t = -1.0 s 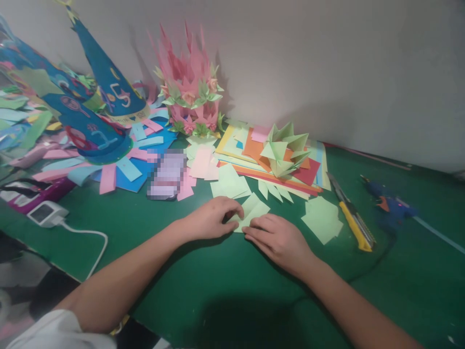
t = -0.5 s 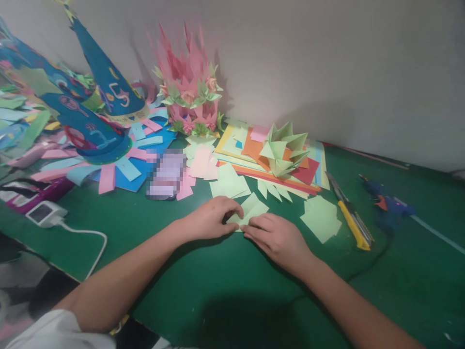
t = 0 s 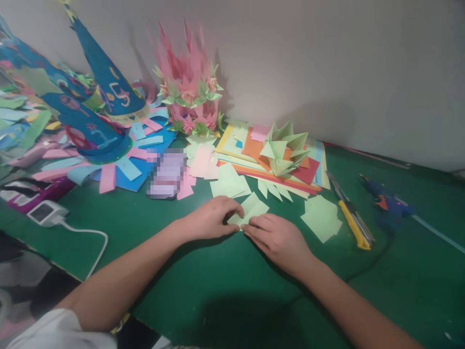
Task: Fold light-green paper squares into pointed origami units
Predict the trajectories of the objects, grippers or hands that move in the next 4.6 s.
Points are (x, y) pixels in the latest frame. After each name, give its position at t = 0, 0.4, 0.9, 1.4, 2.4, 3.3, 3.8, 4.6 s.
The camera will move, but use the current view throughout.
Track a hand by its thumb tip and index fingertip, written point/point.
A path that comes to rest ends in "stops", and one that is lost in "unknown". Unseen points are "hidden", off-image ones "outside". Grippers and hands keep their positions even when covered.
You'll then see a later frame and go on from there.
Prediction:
light-green folded paper square: (251, 210) (251, 210) (250, 211) (253, 223) (256, 237) stops
left hand: (238, 228)/(243, 218) (237, 228)/(241, 222) (237, 229)/(241, 224) (239, 228)/(246, 231) (231, 228)/(244, 231) (228, 233)/(245, 227) (230, 233)/(245, 228) (230, 231)/(244, 232)
right hand: (247, 231)/(243, 228) (247, 231)/(244, 230) (251, 237)/(245, 233) (260, 222)/(251, 215) (254, 217)/(246, 205) (252, 219)/(243, 208) (252, 220)/(243, 209) (254, 223)/(239, 224)

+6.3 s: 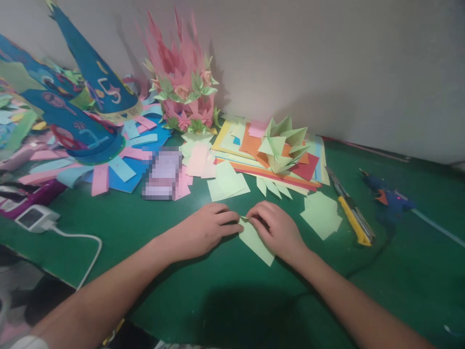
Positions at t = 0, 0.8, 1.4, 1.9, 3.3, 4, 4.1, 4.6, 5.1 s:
light-green folded paper square: (256, 241) (256, 242) (257, 243) (257, 242) (258, 242) (256, 242) (256, 242) (251, 242) (248, 255)
left hand: (228, 231)/(245, 231) (228, 233)/(245, 231) (225, 236)/(245, 233) (226, 234)/(246, 232) (224, 234)/(246, 232) (224, 234)/(246, 233) (224, 234)/(246, 233) (239, 221)/(236, 211) (247, 230)/(238, 232)
right hand: (251, 217)/(250, 221) (251, 216)/(250, 222) (250, 221)/(244, 221) (250, 222)/(244, 222) (261, 220)/(249, 220) (249, 221)/(247, 219) (249, 221)/(248, 221) (249, 219)/(246, 211) (245, 223)/(247, 228)

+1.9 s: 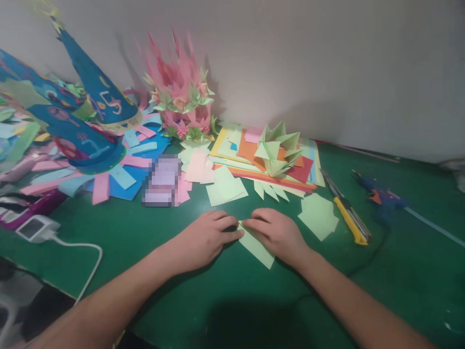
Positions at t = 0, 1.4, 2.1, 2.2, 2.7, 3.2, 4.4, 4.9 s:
light-green folded paper square: (256, 245) (257, 245) (255, 245) (256, 245) (251, 245) (248, 258) (248, 271) (248, 242)
left hand: (226, 238)/(245, 236) (224, 237)/(245, 235) (224, 237)/(245, 236) (224, 238)/(246, 236) (238, 224)/(235, 215) (246, 233)/(237, 235) (248, 247)/(238, 247) (243, 226)/(234, 226)
right hand: (249, 225)/(244, 225) (260, 223)/(248, 223) (248, 224)/(246, 223) (248, 224)/(247, 224) (248, 222)/(245, 214) (244, 226)/(246, 231) (247, 233)/(250, 240) (249, 219)/(247, 223)

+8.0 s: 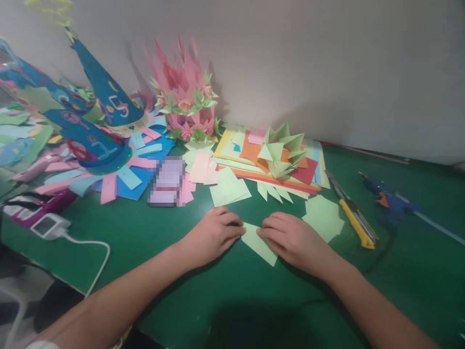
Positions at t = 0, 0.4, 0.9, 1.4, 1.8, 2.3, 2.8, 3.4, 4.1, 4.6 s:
light-green folded paper square: (259, 243) (263, 238) (255, 228) (255, 224) (255, 221) stops
left hand: (240, 235)/(248, 234) (241, 235)/(247, 234) (238, 230)/(245, 233) (228, 230)/(233, 237) (240, 230)/(246, 235) (245, 231)/(246, 236) (242, 228)/(248, 227) (247, 232)/(245, 235) stops
right hand: (263, 234)/(260, 237) (279, 225)/(281, 233) (253, 240)/(245, 227) (257, 238)/(246, 229) (259, 238)/(250, 239) (256, 236)/(254, 239) (255, 226)/(260, 233) (252, 226)/(259, 232) stops

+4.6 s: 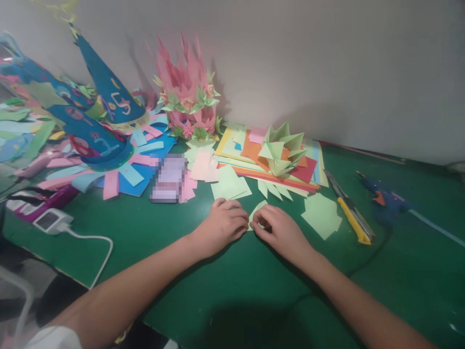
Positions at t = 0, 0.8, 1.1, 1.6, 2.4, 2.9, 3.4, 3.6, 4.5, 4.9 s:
light-green folded paper square: (256, 215) (255, 217) (255, 217) (256, 217) (261, 217) (252, 220) (254, 223) (256, 227) stops
left hand: (249, 227)/(245, 230) (233, 236)/(244, 241) (232, 227)/(249, 232) (238, 230)/(249, 235) (247, 233)/(248, 237) (254, 262)/(264, 245) (258, 265)/(266, 242) (258, 260)/(267, 242) stops
right hand: (253, 222)/(257, 227) (257, 220)/(257, 227) (257, 220)/(255, 227) (263, 222)/(256, 227) (270, 207)/(265, 204) (263, 212)/(259, 205) (258, 214)/(254, 209) (260, 214)/(254, 214) (260, 213)/(253, 210) (258, 216)/(251, 218)

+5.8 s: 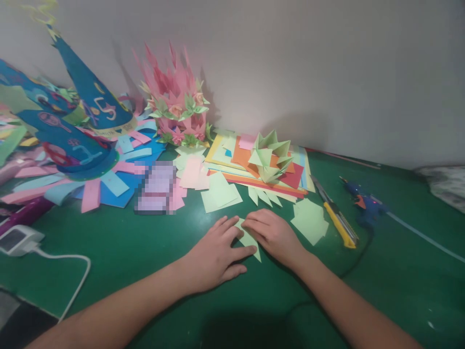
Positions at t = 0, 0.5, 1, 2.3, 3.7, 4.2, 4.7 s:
left hand: (246, 269)/(256, 252) (245, 269)/(256, 250) (246, 268)/(255, 250) (246, 269)/(256, 250) (247, 269)/(247, 240) (249, 270)/(248, 239) (249, 269)/(247, 232)
right hand: (250, 226)/(242, 228) (250, 226)/(244, 230) (253, 229)/(243, 231) (253, 223)/(248, 221) (253, 225)/(251, 230) (251, 229)/(245, 231) (252, 225)/(250, 228)

